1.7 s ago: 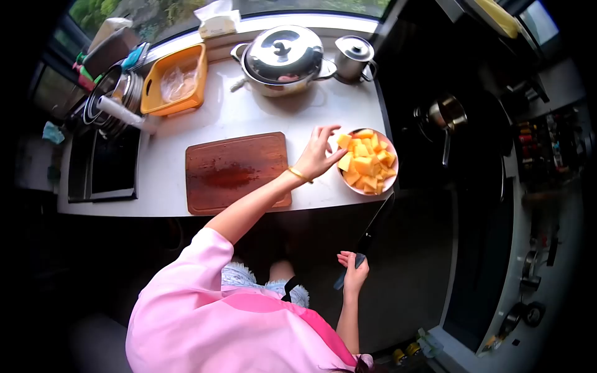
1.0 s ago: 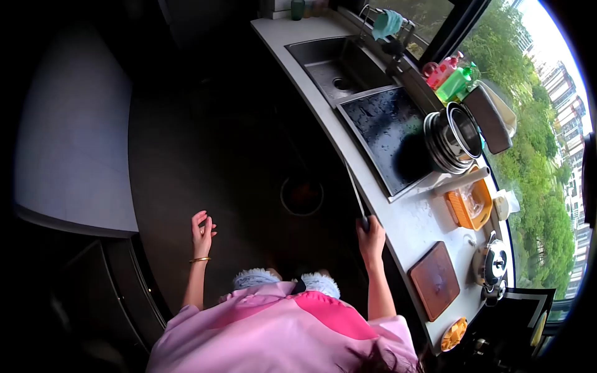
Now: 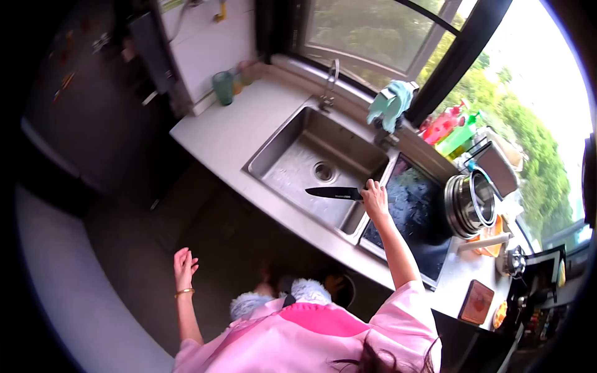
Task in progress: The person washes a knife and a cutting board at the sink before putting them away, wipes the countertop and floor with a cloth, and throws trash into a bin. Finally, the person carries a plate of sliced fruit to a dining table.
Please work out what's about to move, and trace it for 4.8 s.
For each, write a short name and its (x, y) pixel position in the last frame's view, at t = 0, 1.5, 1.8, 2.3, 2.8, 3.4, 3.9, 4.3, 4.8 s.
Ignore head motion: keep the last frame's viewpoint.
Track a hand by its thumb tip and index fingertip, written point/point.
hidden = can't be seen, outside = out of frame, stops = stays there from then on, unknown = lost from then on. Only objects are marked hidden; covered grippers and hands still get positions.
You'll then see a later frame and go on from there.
black kitchen knife: (341, 193) (354, 130) (353, 126) (369, 162) (340, 126) (367, 127) (374, 152) (357, 141) (372, 146)
left hand: (187, 255)/(186, 250) (287, 157)/(289, 154) (300, 156)/(301, 152) unknown
right hand: (365, 199)/(363, 196) (368, 148)/(372, 143) (368, 146)/(373, 141) (385, 167)/(376, 176) (347, 125)/(345, 135) (381, 144)/(381, 140) (379, 168)/(383, 162) (369, 150)/(360, 156) (376, 158)/(381, 157)

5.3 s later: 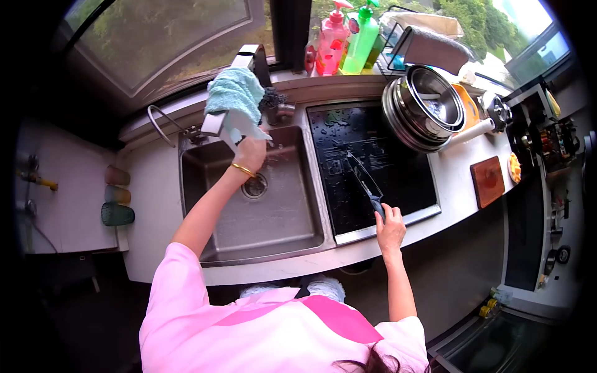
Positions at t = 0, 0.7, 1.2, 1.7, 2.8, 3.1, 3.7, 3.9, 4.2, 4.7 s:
black kitchen knife: (368, 185) (309, 125) (321, 130) (261, 155) (405, 294) (453, 325) (483, 336) (492, 329) (534, 271) (561, 177)
left hand: (265, 139)/(263, 142) (241, 138)/(246, 153) (228, 153)/(217, 133) (237, 139)/(249, 133) (227, 205)/(231, 191) (311, 227)/(300, 227) (486, 242)/(492, 238) (496, 229)/(499, 226) (480, 222)/(478, 223) (498, 203)/(497, 203)
right hand: (379, 213)/(385, 205) (312, 144)/(317, 147) (321, 146)/(328, 131) (270, 210)/(278, 190) (406, 314)/(398, 309) (447, 339)/(443, 334) (483, 338)/(484, 334) (492, 331)/(492, 328) (533, 275)/(532, 274) (561, 185)/(563, 184)

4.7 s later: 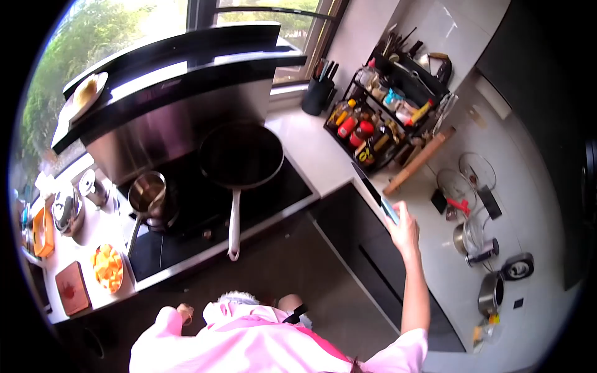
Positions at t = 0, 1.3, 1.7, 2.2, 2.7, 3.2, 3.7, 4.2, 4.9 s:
left hand: (191, 310)/(190, 311) (309, 339)/(309, 341) (310, 369)/(311, 369) outside outside unknown
right hand: (388, 217)/(397, 210) (331, 54)/(331, 49) (258, 74)/(260, 63) (81, 286)/(76, 285) unknown

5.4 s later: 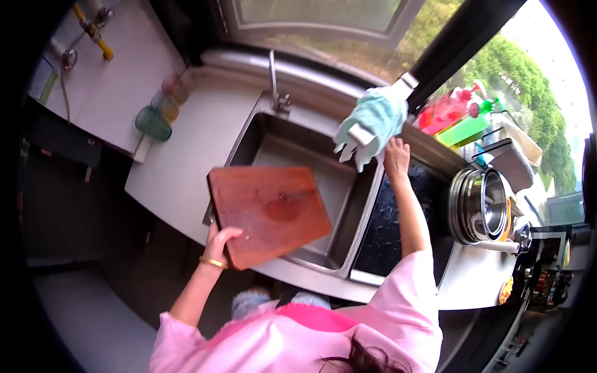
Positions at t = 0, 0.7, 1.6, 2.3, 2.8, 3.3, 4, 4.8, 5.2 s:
reddish-brown wooden cutting board: (269, 214) (321, 193) (312, 194) (281, 179) (317, 190) (279, 173) (315, 194) (298, 168) (306, 187)
left hand: (238, 234)/(240, 215) (278, 180)/(276, 172) (277, 163)/(271, 163) (242, 148)/(244, 149) (271, 170)/(273, 170) (246, 144)/(244, 145) (286, 158)/(299, 172) (278, 191)/(284, 178) (275, 195)/(283, 189)
right hand: (383, 152)/(384, 146) (367, 188)/(364, 188) (349, 194)/(350, 197) (331, 190)/(323, 191) (360, 200)/(364, 193) (328, 187)/(319, 192) (319, 211)/(317, 199) (347, 202)/(341, 197) (344, 195)/(347, 196)

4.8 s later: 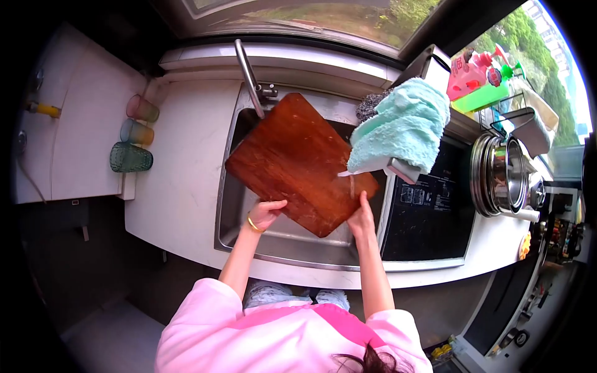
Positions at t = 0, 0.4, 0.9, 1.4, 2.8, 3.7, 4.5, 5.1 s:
reddish-brown wooden cutting board: (300, 164) (313, 187) (319, 185) (281, 196) (258, 190) (238, 153) (225, 156) (232, 151)
left hand: (285, 203)/(288, 185) (281, 207)/(289, 195) (298, 216)/(305, 201) (267, 215)/(263, 202) (254, 220)/(240, 200) (232, 181)/(254, 176) (236, 192)/(245, 193) (239, 190)/(246, 185)
right hand: (364, 194)/(356, 188) (364, 197)/(366, 194) (378, 220)/(378, 208) (385, 162)/(388, 154) (306, 182)/(306, 189) (275, 173)/(284, 155) (254, 200)/(245, 188) (254, 191)/(247, 178)

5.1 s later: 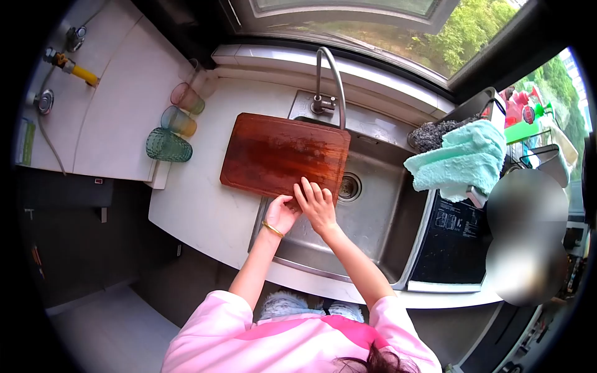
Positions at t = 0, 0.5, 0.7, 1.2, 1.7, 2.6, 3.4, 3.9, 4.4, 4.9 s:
reddish-brown wooden cutting board: (285, 157) (282, 160) (283, 162) (372, 254) outside outside hidden hidden (558, 303) (558, 300)
left hand: (288, 196)/(295, 193) (285, 190)/(291, 190) (286, 193)/(290, 193) (310, 262)/(327, 268) (429, 295)/(433, 302) (504, 330)/(508, 327) (511, 298)/(510, 297) (520, 301)/(519, 300) (520, 315)/(519, 315) (534, 313)/(533, 313)
right hand: (304, 200)/(299, 186) (307, 210)/(313, 183) (315, 186)/(347, 174) (383, 280)/(386, 265) outside outside unknown

